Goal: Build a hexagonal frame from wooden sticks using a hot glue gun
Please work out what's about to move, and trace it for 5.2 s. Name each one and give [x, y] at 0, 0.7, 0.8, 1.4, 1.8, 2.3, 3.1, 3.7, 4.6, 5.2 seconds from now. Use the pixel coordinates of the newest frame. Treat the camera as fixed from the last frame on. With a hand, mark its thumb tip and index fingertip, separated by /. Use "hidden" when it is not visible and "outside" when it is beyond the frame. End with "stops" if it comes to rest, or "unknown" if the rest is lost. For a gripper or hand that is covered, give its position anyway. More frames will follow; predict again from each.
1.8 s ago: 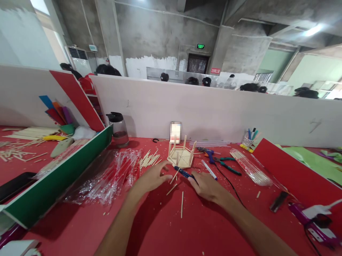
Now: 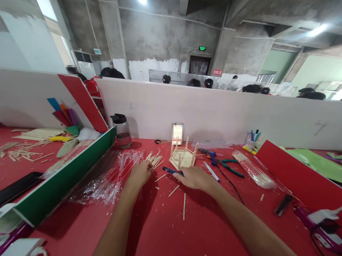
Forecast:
blue-handled cutting pliers: [175, 172] [205, 175] [219, 171] [239, 166] [235, 168] stops
short wooden stick: [152, 168] [161, 170] [164, 172] [183, 172] stops
left hand: [150, 169]/[151, 169] [161, 169]/[162, 172] [168, 169]/[166, 174] [180, 171]/[181, 174] [182, 170]/[182, 172] [170, 174]/[177, 170] [169, 179]/[178, 169] [169, 179]/[177, 169] [168, 179]/[176, 168] [169, 173]/[175, 171]
right hand: [173, 174]/[181, 177] [205, 179]/[209, 179] [218, 175]/[223, 175] [223, 168]/[221, 160] [187, 183]/[182, 167] [187, 179]/[184, 165] [188, 177]/[182, 163] [188, 178]/[183, 162] [188, 178]/[182, 162] [189, 183]/[181, 166]

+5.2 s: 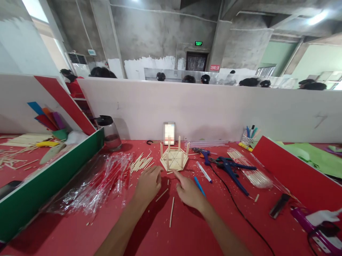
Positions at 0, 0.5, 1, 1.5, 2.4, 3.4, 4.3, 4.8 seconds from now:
blue-handled cutting pliers: [229, 167] [229, 167] [227, 166] [185, 177] [177, 176] [147, 170] [150, 172] [216, 161]
short wooden stick: [171, 172] [167, 172] [168, 173] [168, 171] [165, 170] [141, 166] [143, 167] [151, 170]
left hand: [158, 176]/[165, 172] [164, 176]/[170, 173] [173, 174]/[171, 178] [170, 170]/[171, 175] [167, 170]/[166, 176] [139, 169]/[142, 172] [138, 168]/[142, 171] [148, 171]/[152, 172]
right hand: [178, 185]/[170, 167] [195, 170]/[191, 162] [231, 171]/[232, 162] [188, 181]/[181, 176] [180, 181]/[172, 172] [149, 170]/[153, 181] [153, 173]/[157, 176] [217, 165]/[222, 164]

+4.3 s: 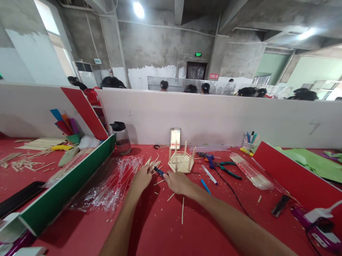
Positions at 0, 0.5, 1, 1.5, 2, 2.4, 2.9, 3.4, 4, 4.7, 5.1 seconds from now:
blue-handled cutting pliers: [161, 174] [221, 164] [228, 167] [232, 168] stops
short wooden stick: [153, 169] [160, 173] [173, 176] [179, 174] stops
left hand: [149, 170]/[152, 173] [158, 173]/[161, 175] [171, 175]/[171, 179] [177, 175]/[178, 176] [169, 176]/[174, 173] [167, 181]/[175, 172] stops
right hand: [164, 175]/[167, 178] [222, 168]/[226, 167] [230, 170]/[234, 164] [180, 189]/[176, 172] [182, 183]/[180, 169] [182, 181]/[181, 168] stops

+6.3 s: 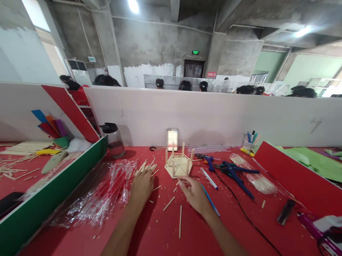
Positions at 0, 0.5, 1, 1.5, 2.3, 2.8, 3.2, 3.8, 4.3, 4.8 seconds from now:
short wooden stick: hidden hidden hidden hidden [159, 176] [178, 186] stops
left hand: [151, 177]/[154, 176] [148, 177]/[149, 178] [157, 188]/[155, 190] [152, 181]/[153, 181] [153, 178]/[155, 180] [182, 188]/[177, 189] [185, 189]/[181, 189] [186, 190]/[180, 191] [185, 190]/[182, 193] [185, 192]/[180, 194]
right hand: [180, 182]/[177, 178] [181, 185]/[182, 178] [181, 185]/[181, 179] [179, 188]/[180, 185] [178, 186]/[180, 183] [179, 186]/[178, 185] [180, 185]/[180, 184] [181, 183]/[180, 185] [179, 184]/[179, 186] [186, 182]/[184, 180]

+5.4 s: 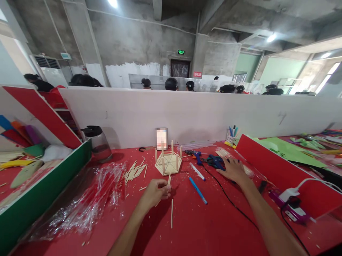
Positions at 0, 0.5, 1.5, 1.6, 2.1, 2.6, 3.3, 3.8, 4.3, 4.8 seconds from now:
blue-handled cutting pliers: [219, 164] [217, 163] [182, 178] [180, 177] [181, 178] [180, 179] [177, 181] [174, 181] [171, 178] [168, 179]
short wooden stick: [169, 182] [168, 182] [167, 183] [167, 183] [167, 183] [167, 184] [164, 185] [160, 184] [157, 182] [154, 183]
short wooden stick: [169, 180] [168, 180] [167, 181] [168, 181] [167, 181] [168, 182] [164, 182] [161, 182] [158, 180] [155, 180]
left hand: [175, 187]/[169, 190] [174, 185]/[168, 190] [172, 186]/[169, 190] [172, 187]/[169, 191] [172, 188]/[168, 191] [172, 188]/[168, 192] [169, 188]/[163, 193] [165, 188]/[160, 192] [159, 184]/[157, 190] [156, 186]/[153, 190]
right hand: [218, 169]/[222, 157] [217, 166]/[217, 157] [184, 183]/[179, 179] [183, 182]/[178, 179] [182, 184]/[180, 180] [183, 185]/[180, 182] [177, 184]/[186, 187] [174, 184]/[183, 187] [170, 182]/[178, 185] [168, 182]/[175, 186]

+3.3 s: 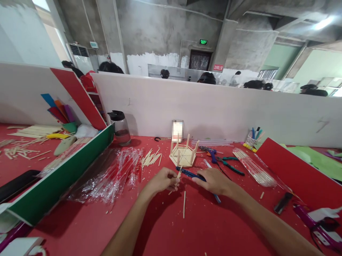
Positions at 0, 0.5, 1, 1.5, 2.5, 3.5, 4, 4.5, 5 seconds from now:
blue-handled cutting pliers: [192, 176] [189, 175] [187, 172] [183, 172] [195, 169] [228, 160] [232, 164] stops
short wooden stick: [178, 176] [175, 176] [172, 173] [168, 173] hidden hidden hidden hidden hidden
short wooden stick: [179, 174] [176, 173] [173, 171] [169, 171] hidden [182, 174] [181, 174] [186, 175] [187, 174]
white marker pen: [208, 164] [208, 164] [208, 164] [208, 164] [208, 164] [208, 164] [212, 164] [214, 168] [211, 176]
left hand: [184, 181]/[178, 184] [180, 180]/[174, 182] [174, 176]/[171, 180] [170, 176]/[167, 180] [155, 168]/[154, 171] [179, 175]/[181, 177] [184, 171]/[183, 172] [189, 173]/[186, 175] [192, 176]/[190, 174]
right hand: [192, 179]/[199, 183] [188, 178]/[196, 182] [185, 175]/[191, 179] [182, 175]/[188, 180] [194, 174]/[202, 175] [225, 164]/[228, 158] [210, 169]/[209, 164] [212, 172]/[209, 167] [215, 161]/[212, 158]

